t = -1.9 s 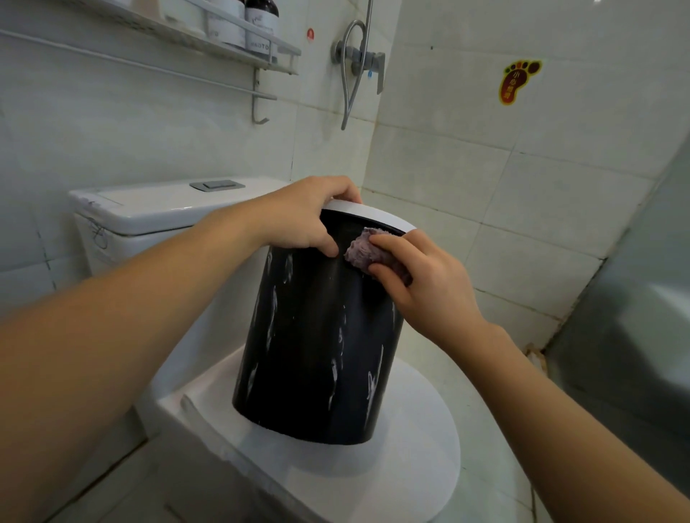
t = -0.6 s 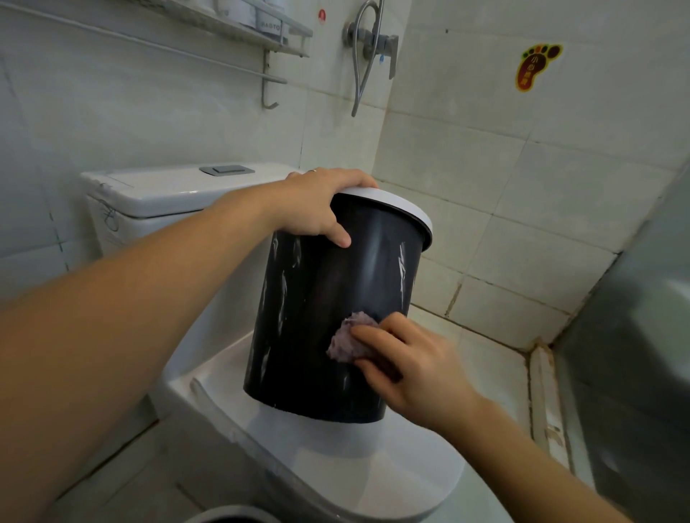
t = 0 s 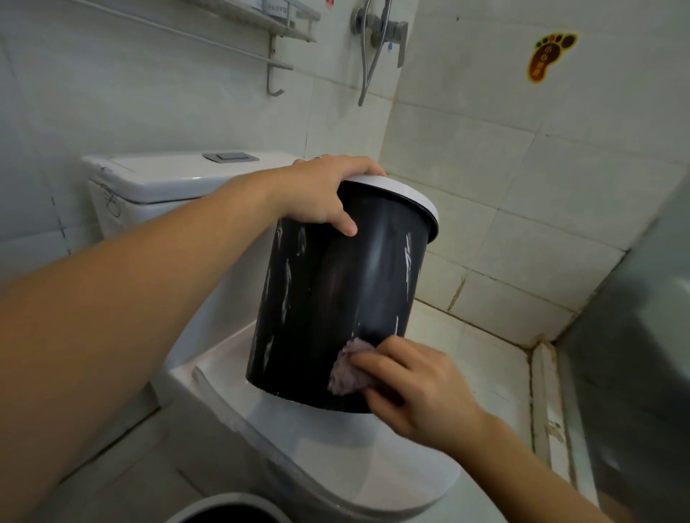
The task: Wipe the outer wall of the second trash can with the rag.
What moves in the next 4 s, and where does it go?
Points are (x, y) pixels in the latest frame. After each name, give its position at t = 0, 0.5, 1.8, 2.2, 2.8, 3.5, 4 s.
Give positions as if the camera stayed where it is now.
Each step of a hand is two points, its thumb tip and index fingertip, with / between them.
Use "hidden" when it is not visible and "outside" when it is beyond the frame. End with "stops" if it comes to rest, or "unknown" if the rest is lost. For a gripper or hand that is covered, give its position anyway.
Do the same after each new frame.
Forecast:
crumpled purple rag: (353, 368) (350, 384) (363, 338) (365, 363) (358, 377) (368, 319) (371, 313)
left hand: (354, 231)/(383, 178) (354, 232)/(386, 181) (352, 233)/(381, 183) (370, 239)/(385, 185) (370, 236)/(385, 186) (371, 245)/(405, 179) (369, 248)/(402, 179)
right hand: (368, 378)/(354, 354) (360, 400)/(352, 374) (372, 349)/(371, 324) (370, 379)/(376, 349) (362, 395)/(367, 362) (375, 333)/(379, 308) (380, 330)/(382, 300)

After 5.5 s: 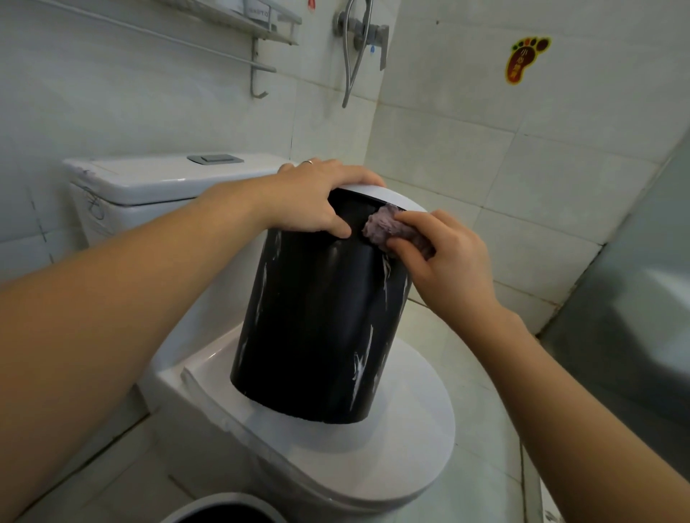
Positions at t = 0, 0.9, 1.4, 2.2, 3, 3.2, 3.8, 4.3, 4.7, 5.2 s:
black trash can with white rim: (323, 306) (325, 306) (324, 304) (325, 297) (324, 294) (324, 294) (323, 293) (324, 291) (332, 289) (336, 296)
crumpled purple rag: (388, 229) (382, 229) (373, 224) (349, 299) (347, 300) (337, 365) (338, 373) (336, 396) (348, 390) (361, 306)
left hand: (351, 230)/(384, 179) (345, 248)/(391, 179) (341, 246)/(387, 180) (337, 242)/(376, 179) (334, 240)/(375, 177) (335, 239)/(374, 176) (331, 238)/(368, 176) (342, 240)/(372, 177) (340, 240)/(368, 176) (350, 244)/(380, 181)
right hand: (394, 238)/(397, 218) (385, 240)/(389, 215) (378, 238)/(380, 210) (363, 311)/(359, 285) (360, 316)/(359, 292) (352, 373)/(344, 351) (348, 388)/(345, 358) (345, 407)/(340, 383) (351, 401)/(354, 373) (371, 321)/(373, 291)

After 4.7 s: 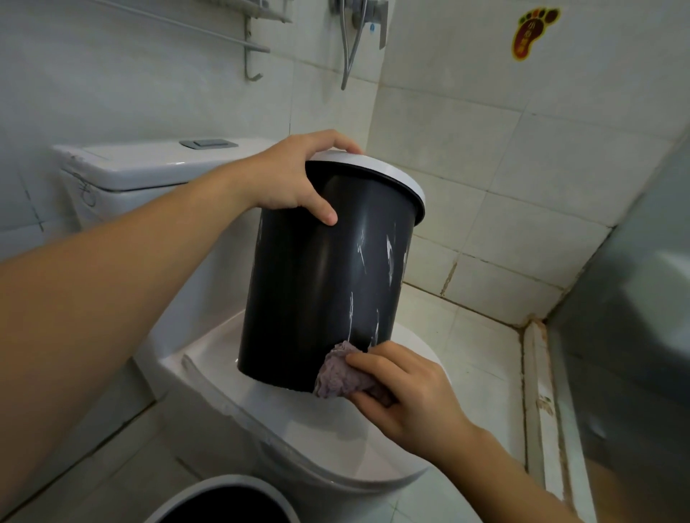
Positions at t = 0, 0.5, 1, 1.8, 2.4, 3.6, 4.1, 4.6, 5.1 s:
black trash can with white rim: (327, 273) (331, 280) (330, 284) (325, 291) (324, 290) (328, 279) (326, 274) (326, 271) (326, 268)
crumpled purple rag: (343, 373) (355, 289) (356, 278) (368, 208) (364, 242) (356, 284) (346, 334) (349, 347) (355, 356)
left hand: (334, 222)/(361, 155) (344, 226)/(373, 160) (346, 230)/(375, 161) (346, 235)/(381, 166) (344, 232)/(375, 161) (341, 227)/(366, 159) (338, 220)/(364, 157) (337, 218)/(360, 154) (329, 218)/(356, 156)
right hand: (346, 385)/(349, 356) (366, 304)/(367, 273) (370, 294)/(367, 264) (372, 215)/(375, 189) (367, 262)/(373, 232) (368, 298)/(367, 273) (359, 344)/(356, 320) (362, 357)/(357, 332) (360, 367)/(362, 337)

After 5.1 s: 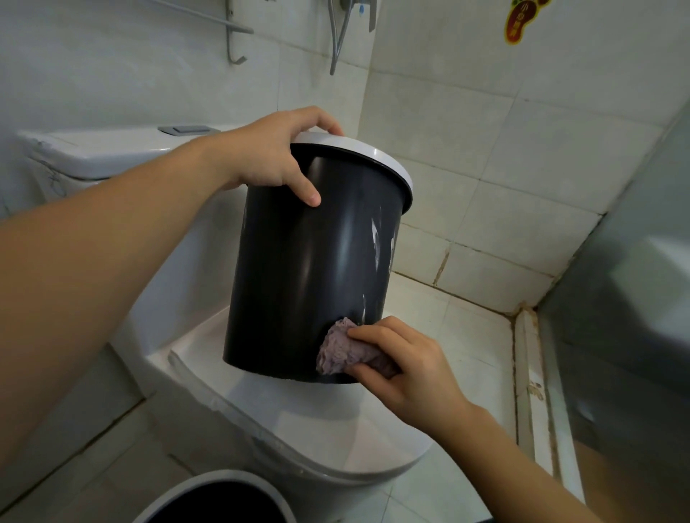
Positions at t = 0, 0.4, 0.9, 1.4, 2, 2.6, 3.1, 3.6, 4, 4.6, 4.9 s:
black trash can with white rim: (314, 259) (322, 260) (324, 266) (328, 266) (323, 272) (325, 278) (324, 284) (320, 280) stops
crumpled purple rag: (345, 348) (349, 341) (340, 347) (334, 362) (328, 337) (341, 274) (367, 212) (384, 192) (376, 212) (366, 224) (362, 244)
left hand: (316, 206)/(343, 141) (328, 197)/(340, 140) (346, 210)/(379, 142) (346, 208)/(372, 148) (337, 212)/(364, 151) (341, 214)/(374, 150) (349, 212)/(385, 159) (331, 208)/(370, 155) (339, 213)/(370, 157) stops
right hand: (350, 359)/(352, 329) (356, 353)/(358, 325) (349, 359)/(350, 330) (344, 371)/(342, 345) (345, 343)/(340, 319) (357, 287)/(354, 256) (372, 226)/(378, 197) (389, 201)/(394, 177) (382, 224)/(385, 196) (378, 237)/(377, 208) (369, 261)/(372, 231)

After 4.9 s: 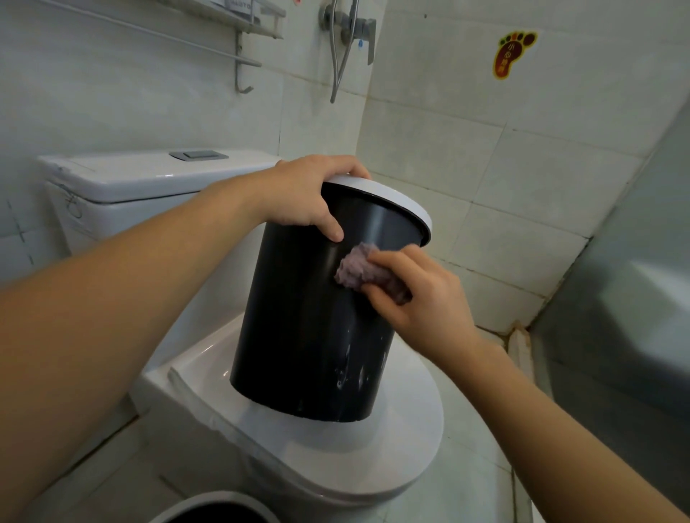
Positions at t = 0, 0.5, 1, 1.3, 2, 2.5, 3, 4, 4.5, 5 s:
crumpled purple rag: (362, 269) (363, 261) (357, 274) (352, 293) (344, 311) (345, 324) (339, 342) (333, 392) (331, 389) (328, 388)
left hand: (339, 238)/(366, 188) (335, 235)/(360, 185) (340, 238)/(360, 184) (338, 238)/(357, 185) (331, 237)/(352, 183) (333, 235)/(351, 182) (333, 235)/(351, 183) (323, 232)/(344, 178) (342, 232)/(364, 176) (340, 237)/(375, 178)
right hand: (369, 285)/(372, 257) (369, 276)/(373, 247) (363, 291)/(369, 263) (362, 306)/(366, 278) (351, 326)/(358, 297) (353, 337)/(357, 312) (351, 355)/(350, 331) (340, 399)/(339, 375) stops

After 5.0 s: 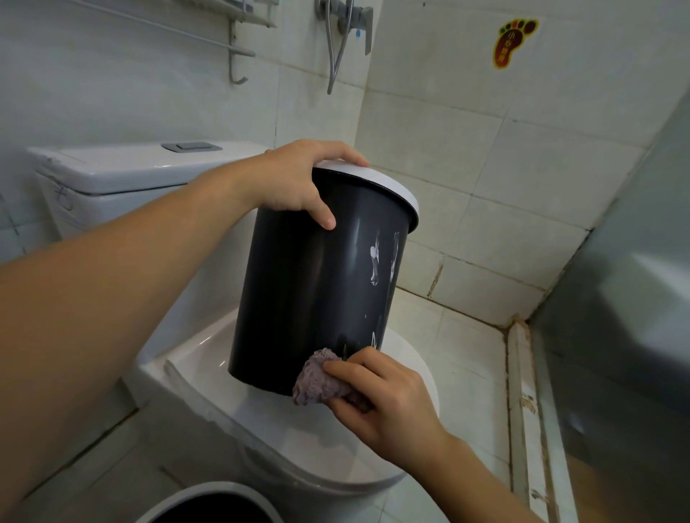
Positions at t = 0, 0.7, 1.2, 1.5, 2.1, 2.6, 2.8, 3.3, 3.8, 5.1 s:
black trash can with white rim: (319, 281) (315, 284) (313, 287) (313, 291) (314, 293) (314, 295) (314, 296) (318, 293) (317, 290) (322, 297)
crumpled purple rag: (320, 378) (333, 339) (330, 332) (365, 223) (365, 214) (376, 215) (383, 218) (372, 213) (362, 230) (389, 236)
left hand: (332, 228)/(368, 167) (328, 228)/(361, 166) (324, 229)/(359, 167) (334, 233)/(372, 169) (334, 236)/(373, 171) (334, 236)/(374, 174) (351, 240)/(378, 174) (345, 237)/(376, 175) (336, 224)/(363, 165) (353, 232)/(382, 171)
right hand: (327, 390)/(327, 364) (348, 348)/(341, 323) (349, 338)/(338, 313) (367, 237)/(374, 208) (367, 225)/(374, 201) (377, 226)/(384, 204) (384, 229)/(392, 205) (374, 224)/(382, 200) (367, 244)/(369, 215) (396, 237)/(411, 224)

